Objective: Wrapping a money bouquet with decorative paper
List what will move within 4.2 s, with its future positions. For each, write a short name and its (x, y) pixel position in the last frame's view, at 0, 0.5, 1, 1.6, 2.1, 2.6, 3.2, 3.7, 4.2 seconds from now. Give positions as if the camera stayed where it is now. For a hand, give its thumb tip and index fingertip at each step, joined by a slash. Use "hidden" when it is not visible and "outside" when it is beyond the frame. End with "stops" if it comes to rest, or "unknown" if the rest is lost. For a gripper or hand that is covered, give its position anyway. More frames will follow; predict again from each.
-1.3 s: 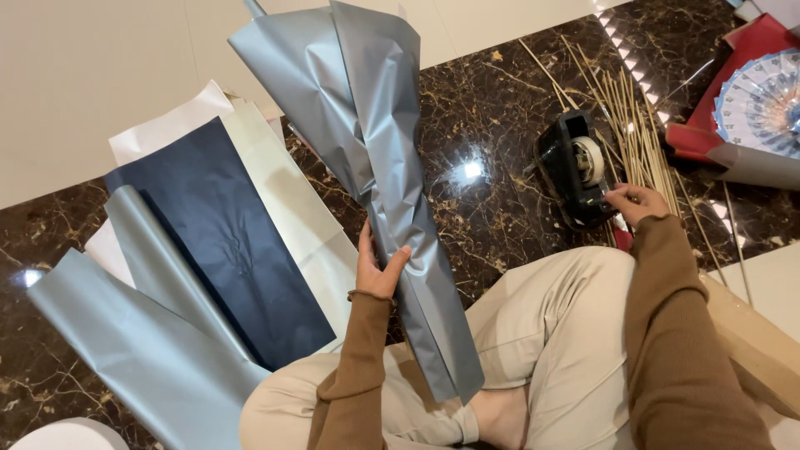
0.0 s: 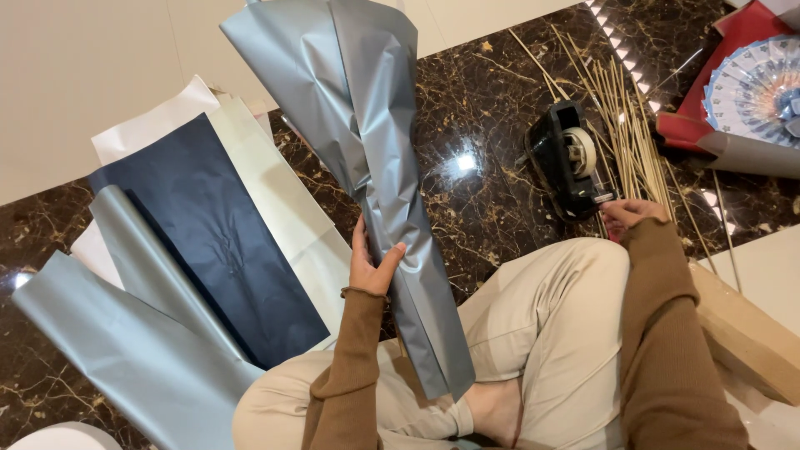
piece of clear tape: (600, 198) (605, 197) (524, 211) (391, 230) (388, 228) (387, 228) hidden hidden hidden
left hand: (400, 245)/(366, 212) (403, 245)/(368, 210) (409, 250)/(369, 213) (415, 251)/(372, 212) (415, 250)/(371, 212) (414, 251)/(370, 212) (417, 251)/(372, 212) (411, 248)/(368, 211) (410, 248)/(358, 211)
right hand: (602, 204)/(601, 210) (606, 204)/(608, 209) (536, 204)/(525, 197) (395, 230)/(400, 226) (389, 229)/(395, 224) (386, 227)/(390, 225) (395, 224)/(387, 199) (396, 265)/(376, 226) (406, 249)/(395, 214)

